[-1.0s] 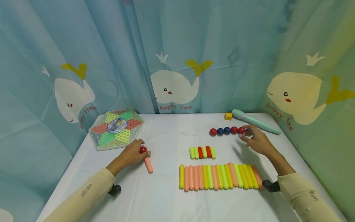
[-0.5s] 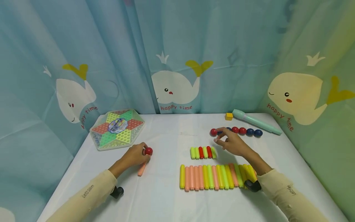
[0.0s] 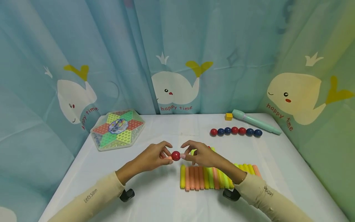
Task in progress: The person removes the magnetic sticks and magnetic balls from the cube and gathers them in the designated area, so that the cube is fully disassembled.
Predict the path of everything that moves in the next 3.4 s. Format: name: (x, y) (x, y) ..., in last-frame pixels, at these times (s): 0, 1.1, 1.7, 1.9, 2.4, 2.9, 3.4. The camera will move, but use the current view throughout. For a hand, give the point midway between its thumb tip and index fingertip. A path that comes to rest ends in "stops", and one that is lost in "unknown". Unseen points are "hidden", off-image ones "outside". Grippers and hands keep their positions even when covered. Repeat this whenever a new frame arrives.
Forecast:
red magnetic ball: (176, 156) (188, 165) (218, 149) (226, 149) (235, 147) (261, 141) (268, 137)
long pink magnetic stick: (165, 160) (176, 171) (167, 173) (170, 173) (177, 176) stops
left hand: (179, 155) (186, 171) (179, 166) (182, 166) (186, 169) (157, 152) (138, 151)
right hand: (189, 153) (194, 167) (224, 151) (231, 151) (241, 148) (267, 142) (274, 137)

